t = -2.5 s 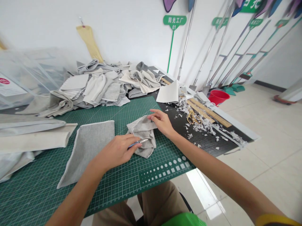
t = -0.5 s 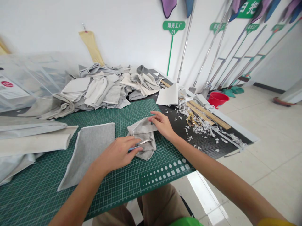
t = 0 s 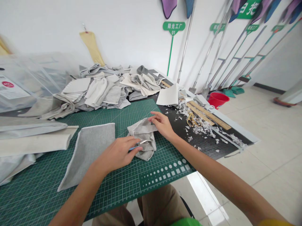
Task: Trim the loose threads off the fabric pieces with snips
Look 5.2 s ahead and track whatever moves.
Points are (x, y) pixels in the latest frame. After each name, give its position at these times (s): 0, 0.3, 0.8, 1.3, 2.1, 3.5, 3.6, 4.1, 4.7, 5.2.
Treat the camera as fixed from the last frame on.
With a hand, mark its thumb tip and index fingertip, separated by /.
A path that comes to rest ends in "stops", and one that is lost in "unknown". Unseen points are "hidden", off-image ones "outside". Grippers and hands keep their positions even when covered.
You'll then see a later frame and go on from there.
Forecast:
blue-handled thread snips: (138, 145) (136, 147) (139, 146) (133, 145) (123, 153) (99, 185) (101, 183) (86, 194) (71, 144) (74, 149)
crumpled gray fabric piece: (143, 136) (144, 136) (144, 137) (145, 137) (144, 136) (43, 97) (29, 119) (27, 125) stops
left hand: (140, 148)/(143, 143) (141, 149)/(143, 144) (141, 150)/(144, 144) (135, 147)/(137, 144) (124, 155)/(127, 150) (100, 193)/(100, 184) (103, 190)/(101, 185) (84, 204)/(91, 192) (75, 142)/(82, 136) (79, 148)/(85, 146)
right hand: (152, 119)/(150, 113) (153, 119)/(150, 113) (152, 119)/(150, 113) (152, 119)/(150, 113) (153, 119)/(151, 113) outside outside (104, 147)/(100, 136) (107, 146)/(102, 139) (105, 144)/(100, 141)

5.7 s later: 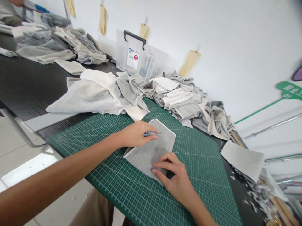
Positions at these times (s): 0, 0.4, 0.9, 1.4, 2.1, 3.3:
right hand: (154, 169)/(152, 166) (176, 163)/(174, 167) unknown

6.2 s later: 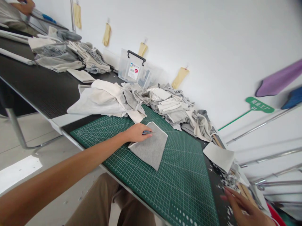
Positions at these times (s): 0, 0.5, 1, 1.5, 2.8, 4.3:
right hand: (226, 195)/(225, 188) (165, 150)/(164, 148) (167, 149)/(165, 151) (182, 146)/(179, 148) (205, 171)/(204, 162) (245, 214)/(242, 210)

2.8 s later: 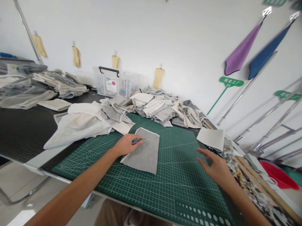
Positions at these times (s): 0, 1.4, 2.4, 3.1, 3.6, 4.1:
right hand: (199, 158)/(196, 149) (246, 183)/(242, 180) (156, 148)/(155, 147) (167, 142)/(168, 144) unknown

